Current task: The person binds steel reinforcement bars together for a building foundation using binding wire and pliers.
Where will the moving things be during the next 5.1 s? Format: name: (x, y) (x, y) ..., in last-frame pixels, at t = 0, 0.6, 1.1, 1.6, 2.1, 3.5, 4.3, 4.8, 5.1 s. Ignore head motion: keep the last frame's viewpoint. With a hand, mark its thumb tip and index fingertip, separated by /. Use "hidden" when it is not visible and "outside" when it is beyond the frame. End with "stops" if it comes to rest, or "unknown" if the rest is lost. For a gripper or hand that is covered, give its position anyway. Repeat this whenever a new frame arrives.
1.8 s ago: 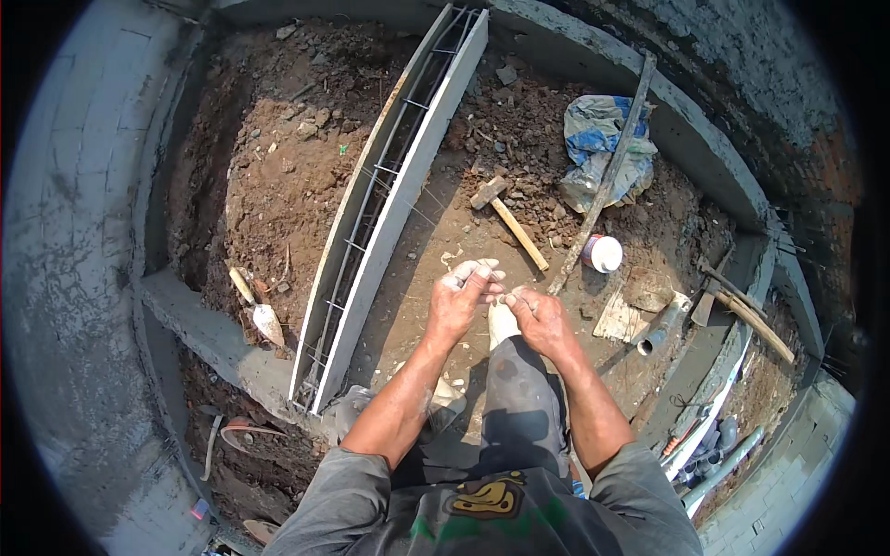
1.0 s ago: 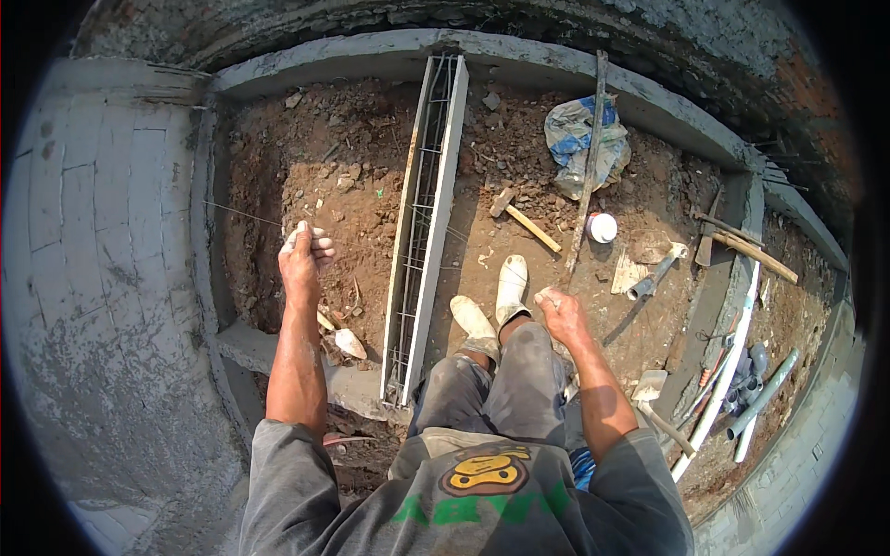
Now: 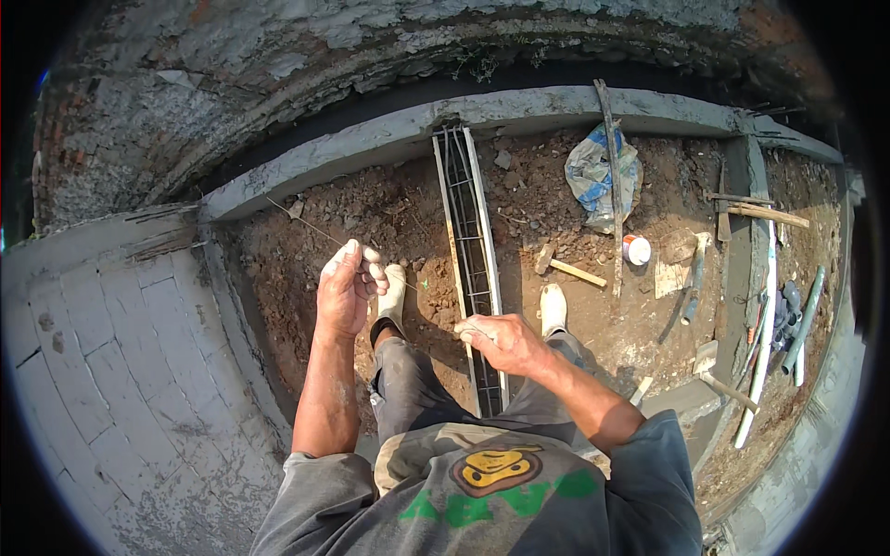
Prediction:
long thin binding wire: (355, 252) (399, 302) (436, 289) hidden hidden hidden hidden hidden hidden
left hand: (347, 247)/(366, 259) (407, 295)/(416, 306) (440, 282)/(444, 286) (447, 271)/(454, 274) (449, 271)/(454, 276) (452, 270)/(455, 274) (451, 292)/(450, 285) (453, 290)/(458, 284) (457, 280)/(458, 281)
right hand: (470, 339)/(465, 323) (469, 377)/(489, 352) (550, 320)/(547, 313) (524, 277)/(523, 276) (510, 278)/(505, 271) (512, 285)/(510, 280) (517, 284)/(516, 283) stops

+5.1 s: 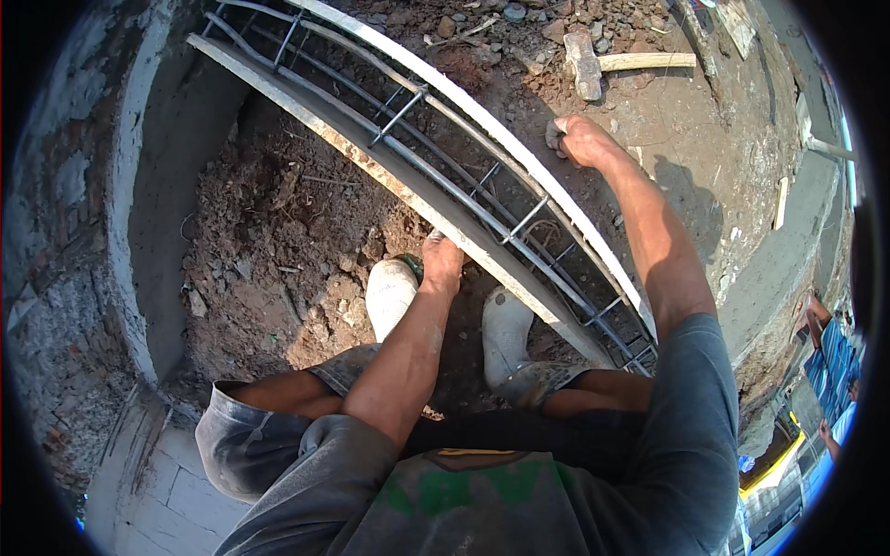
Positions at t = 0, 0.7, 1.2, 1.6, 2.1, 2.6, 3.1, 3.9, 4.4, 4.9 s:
long thin binding wire: hidden hidden hidden hidden hidden (396, 273) (615, 219) (603, 222) (490, 156) (573, 179)
left hand: (462, 219)/(466, 218) (446, 217)/(454, 222) (467, 245)/(457, 237) (464, 253)/(455, 251) (347, 339)/(344, 328) (390, 322)/(389, 322) (622, 222)/(608, 235) (623, 207)/(587, 229) (502, 145)/(476, 173) (591, 173)/(560, 196)
right hand: (561, 144)/(559, 142) (567, 152)/(569, 153) (555, 170)/(547, 169) (580, 162)/(571, 159) (586, 131)/(581, 131) (624, 161)/(618, 159) (645, 226)/(652, 214) (505, 338)/(512, 301) (451, 261)/(457, 251) (474, 231)/(470, 221)

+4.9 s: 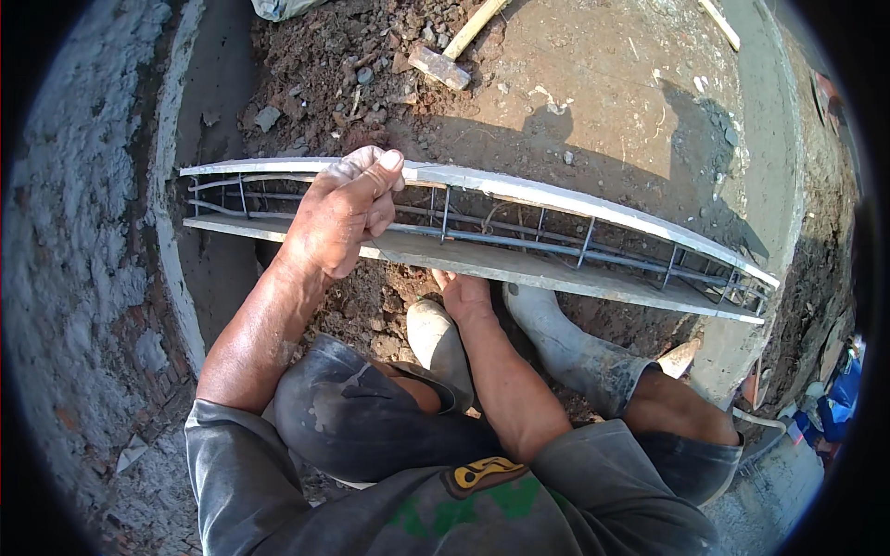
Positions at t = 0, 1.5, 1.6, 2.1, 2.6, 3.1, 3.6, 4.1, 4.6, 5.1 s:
long thin binding wire: (389, 167) (390, 182) (391, 180) (402, 190) (378, 178) (381, 169) (361, 181) (357, 177) (313, 305) (372, 292)
thin binding wire piece: hidden hidden hidden hidden hidden hidden hidden (435, 137) (404, 206) (414, 222)
left hand: (398, 153)/(394, 184) (397, 176)/(388, 192) (395, 181)/(386, 197) (408, 193)/(396, 202) (379, 183)/(371, 193) (385, 169)/(376, 185) (359, 173)/(370, 191) (345, 181)/(380, 179) (302, 296)/(323, 306) (354, 282)/(380, 294)
right hand: (465, 248)/(460, 242) (444, 324)/(451, 310) (443, 341)/(450, 328) (470, 298)/(475, 270) (478, 283)/(480, 253) (480, 345)/(482, 329) (433, 231)/(434, 212) (467, 130)/(467, 127) (504, 88)/(511, 88) (441, 138)/(442, 136)

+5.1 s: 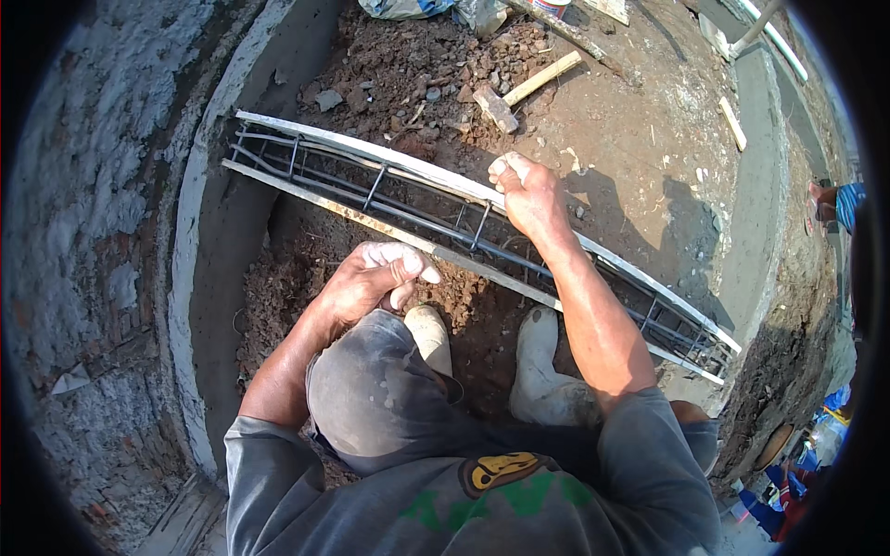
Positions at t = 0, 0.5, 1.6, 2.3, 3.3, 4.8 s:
long thin binding wire: (421, 267) (553, 187) hidden hidden hidden hidden
thin binding wire piece: (466, 222) (528, 217) (520, 199) (510, 196) (502, 192) (513, 202)
left hand: (412, 252)/(425, 272) (564, 188)/(551, 198) (504, 205)/(500, 194) (507, 207)/(497, 194) (502, 216)/(491, 198) (508, 216)/(502, 206)
right hand: (500, 164)/(498, 164) (509, 228)/(508, 217) (541, 159)/(537, 175) (535, 182)/(537, 183) (521, 191)/(513, 193) (535, 180)/(533, 174)

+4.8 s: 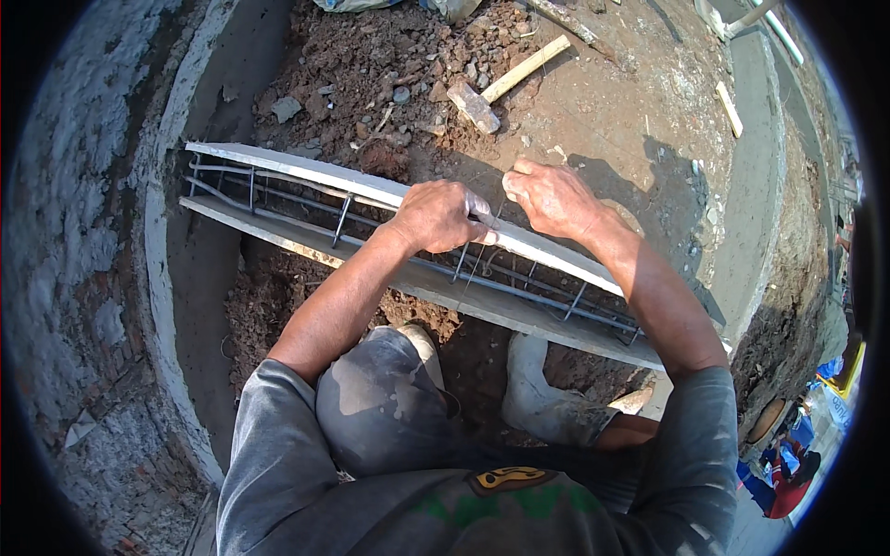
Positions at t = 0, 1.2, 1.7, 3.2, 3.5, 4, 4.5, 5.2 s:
thin binding wire piece: (495, 220) (501, 237) (501, 214) (481, 226) (464, 206) (480, 213) (460, 197) (497, 223)
left hand: (490, 238)/(482, 223) (490, 232)/(485, 222) (492, 229)/(473, 216) (475, 233)/(479, 202) (472, 213)/(471, 164) (485, 214)/(476, 208) (466, 203)/(466, 203) (505, 219)/(487, 211)
right hand: (519, 192)/(516, 185) (533, 245)/(541, 243) (518, 200)/(515, 196) (501, 226)/(499, 228) (486, 214)/(487, 209) (507, 222)/(500, 216) (476, 214)/(474, 212) (510, 222)/(510, 216)

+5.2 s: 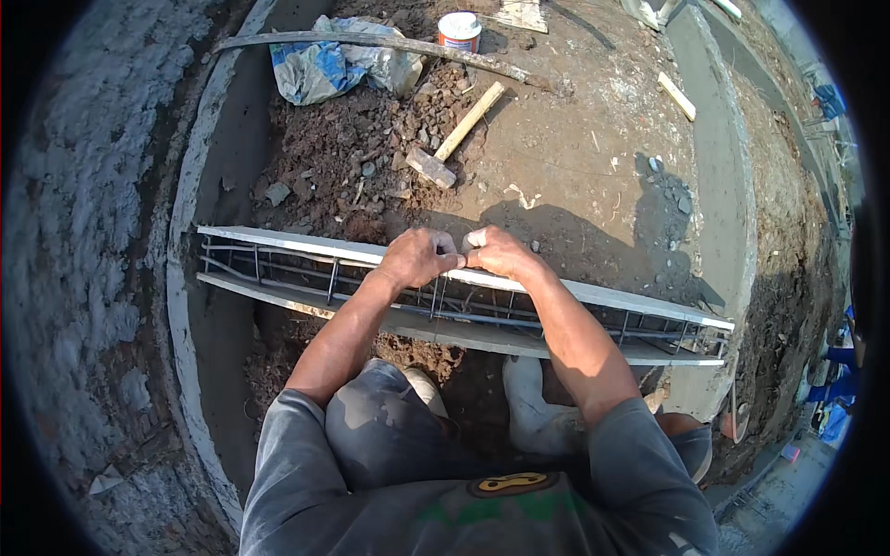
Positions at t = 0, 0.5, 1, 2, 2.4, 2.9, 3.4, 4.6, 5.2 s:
long thin binding wire: hidden hidden hidden (639, 280) hidden hidden hidden (202, 410) hidden
thin binding wire piece: (458, 267) (455, 269) (444, 300) hidden hidden hidden hidden hidden hidden
left hand: (461, 261)/(446, 258) (458, 262)/(443, 265) (456, 264)/(444, 266) (605, 173)/(659, 227) unknown
right hand: (469, 263)/(470, 259) (470, 267)/(474, 264) (519, 166)/(524, 144) (730, 510)/(721, 488) unknown

